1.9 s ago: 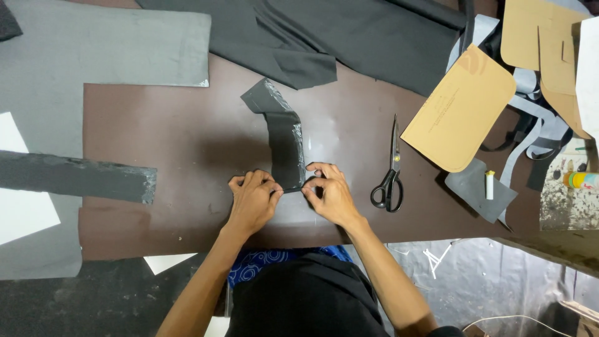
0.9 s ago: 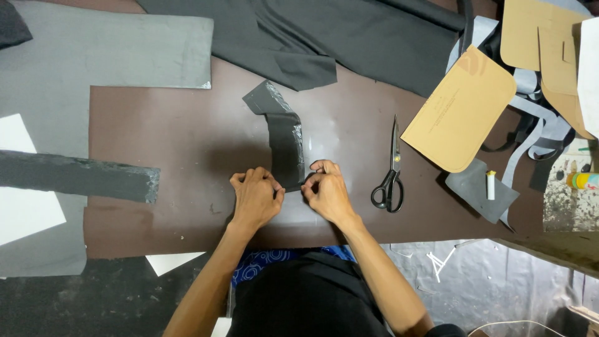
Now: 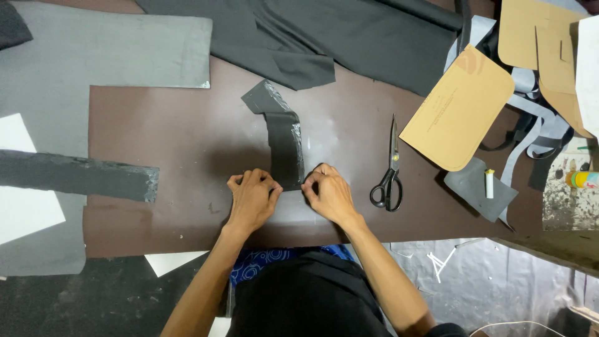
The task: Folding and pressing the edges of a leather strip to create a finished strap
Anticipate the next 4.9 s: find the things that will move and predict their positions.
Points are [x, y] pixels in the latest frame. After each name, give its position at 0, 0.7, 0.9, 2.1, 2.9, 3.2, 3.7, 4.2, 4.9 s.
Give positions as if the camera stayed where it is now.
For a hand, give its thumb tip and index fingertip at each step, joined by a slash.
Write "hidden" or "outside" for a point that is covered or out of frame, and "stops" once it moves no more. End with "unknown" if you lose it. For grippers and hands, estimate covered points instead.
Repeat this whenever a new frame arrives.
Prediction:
left hand: [278, 190]/[276, 191] [280, 188]/[274, 190] [279, 187]/[273, 191] [281, 188]/[274, 191] [288, 217]/[295, 190] [289, 218]/[292, 189] [281, 218]/[292, 190] [267, 218]/[282, 190] [291, 217]/[294, 189]
right hand: [304, 189]/[308, 190] [304, 187]/[307, 189] [304, 187]/[307, 189] [305, 202]/[295, 189] stops

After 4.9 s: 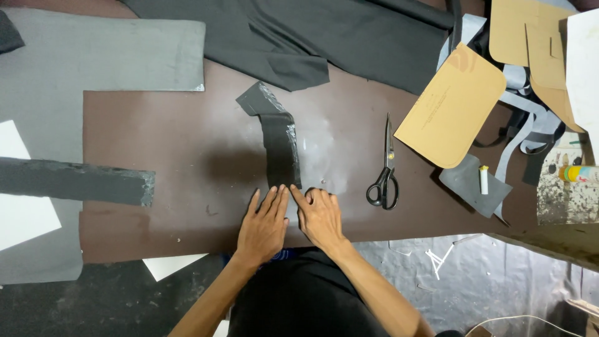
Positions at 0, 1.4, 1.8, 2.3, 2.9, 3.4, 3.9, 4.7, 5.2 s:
black leather strip with glued edge: [279, 136] [265, 142] [270, 154] stops
left hand: [287, 217]/[289, 190] [279, 188]/[283, 169] [289, 200]/[290, 182] [291, 195]/[298, 188] [290, 196]/[300, 188] [298, 199]/[308, 196] [297, 199]/[308, 196] [302, 199]/[304, 193] [302, 200]/[303, 195]
right hand: [302, 203]/[292, 190] [312, 202]/[317, 186] [314, 204]/[315, 189] [314, 204]/[314, 195] [314, 209]/[314, 198] [311, 206]/[314, 203] [310, 205]/[314, 206] [312, 207]/[316, 199] [310, 208]/[312, 208]

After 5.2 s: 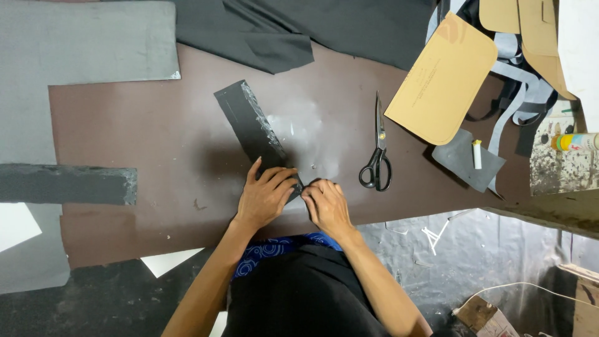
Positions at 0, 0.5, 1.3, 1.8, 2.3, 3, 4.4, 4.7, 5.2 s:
black leather strip with glued edge: [259, 143] [260, 142] [238, 183] [233, 187] [229, 185] [235, 182] [284, 184] [287, 188] [281, 200]
left hand: [294, 187]/[294, 182] [273, 160]/[280, 150] [252, 195]/[237, 183] [287, 181]/[289, 166] [276, 162]/[272, 149] [287, 160]/[290, 144] [271, 192]/[265, 143] [275, 196]/[268, 144] [265, 211]/[260, 156]
right hand: [302, 195]/[305, 195] [304, 191]/[305, 191] [309, 163]/[302, 156] [317, 153]/[309, 145] [285, 162]/[303, 144] [300, 158]/[310, 143] [334, 148]/[351, 129] [341, 150]/[358, 133] [331, 151]/[348, 135]

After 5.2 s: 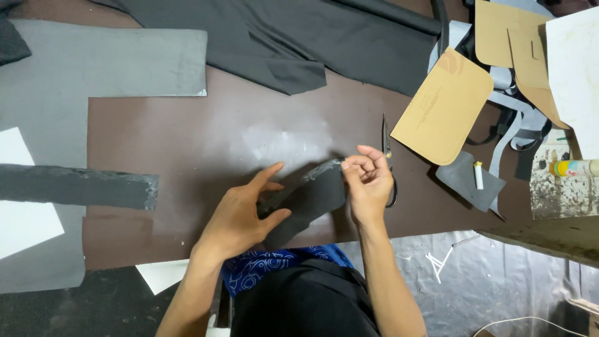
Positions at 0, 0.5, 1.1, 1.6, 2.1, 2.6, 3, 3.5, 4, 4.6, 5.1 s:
black leather strip with glued edge: [298, 206] [263, 195] [262, 197] [269, 198] [271, 196] [269, 196] [269, 196] [264, 193] stops
left hand: [284, 214]/[281, 163] [286, 183]/[287, 180] [296, 179]/[298, 172] [297, 164]/[294, 150] [293, 163]/[298, 147] [290, 160]/[298, 144] [288, 158]/[293, 148] [301, 164]/[297, 154] [301, 162]/[300, 160] stops
right hand: [344, 164]/[360, 149] [305, 171]/[313, 158] [312, 169]/[310, 163] [310, 174]/[303, 170] [310, 174]/[303, 168] [302, 171]/[305, 164] [303, 165]/[307, 166] [306, 164]/[308, 165] [308, 163]/[309, 164] [307, 164]/[308, 164] [315, 166]/[311, 162]

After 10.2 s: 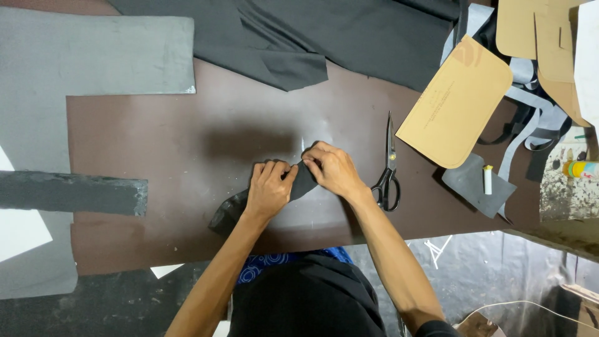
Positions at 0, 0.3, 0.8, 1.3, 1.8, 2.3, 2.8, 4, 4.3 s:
right hand: [306, 163]/[304, 160] [305, 163]/[303, 159] [306, 162]/[304, 160] [309, 168]/[313, 163] [306, 170]/[308, 171] [315, 166]/[313, 165] [308, 173]/[305, 168] stops

